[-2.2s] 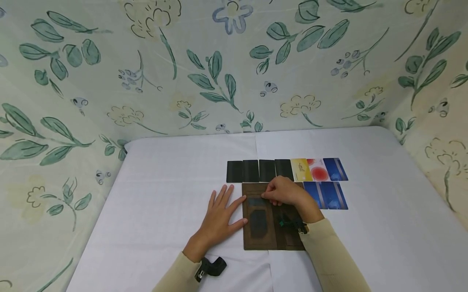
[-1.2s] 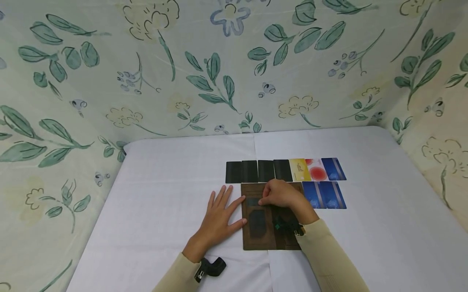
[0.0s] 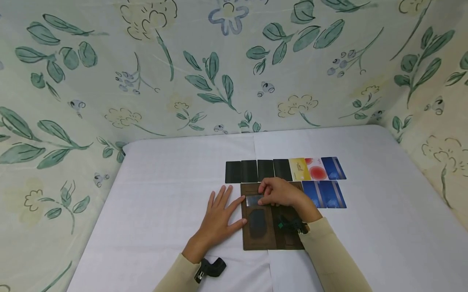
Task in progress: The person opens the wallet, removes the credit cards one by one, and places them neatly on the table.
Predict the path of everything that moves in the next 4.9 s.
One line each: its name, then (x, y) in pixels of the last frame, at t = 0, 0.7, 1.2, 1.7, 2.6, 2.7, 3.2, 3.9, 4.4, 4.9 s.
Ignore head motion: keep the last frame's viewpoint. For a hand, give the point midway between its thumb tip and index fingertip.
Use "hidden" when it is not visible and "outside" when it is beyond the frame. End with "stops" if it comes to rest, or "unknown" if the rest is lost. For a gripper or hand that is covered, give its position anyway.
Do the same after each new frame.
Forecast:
black credit card: (254, 201) (256, 199) (255, 199) (255, 197) (255, 195) stops

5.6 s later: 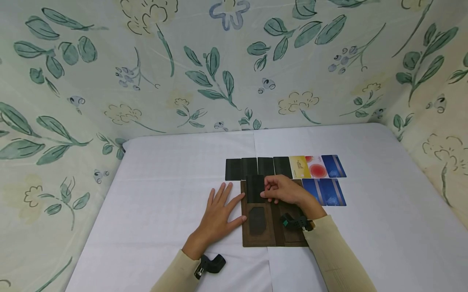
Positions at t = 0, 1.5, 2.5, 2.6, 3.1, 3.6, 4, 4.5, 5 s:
black credit card: (255, 189) (256, 187) (270, 150) (271, 148) (274, 141) (272, 139) (272, 141) (268, 144) (265, 147)
right hand: (267, 194) (269, 192) (282, 154) (283, 151) (285, 144) (284, 142) (282, 143) (279, 144) (277, 147)

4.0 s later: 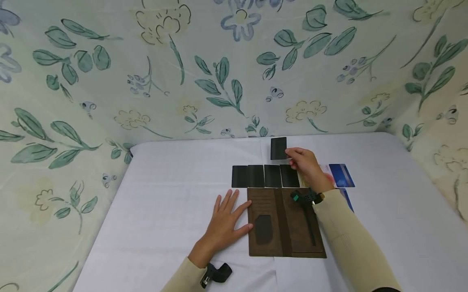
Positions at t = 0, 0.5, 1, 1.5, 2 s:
black credit card: (279, 148) (275, 151) (272, 154) (271, 155) hidden

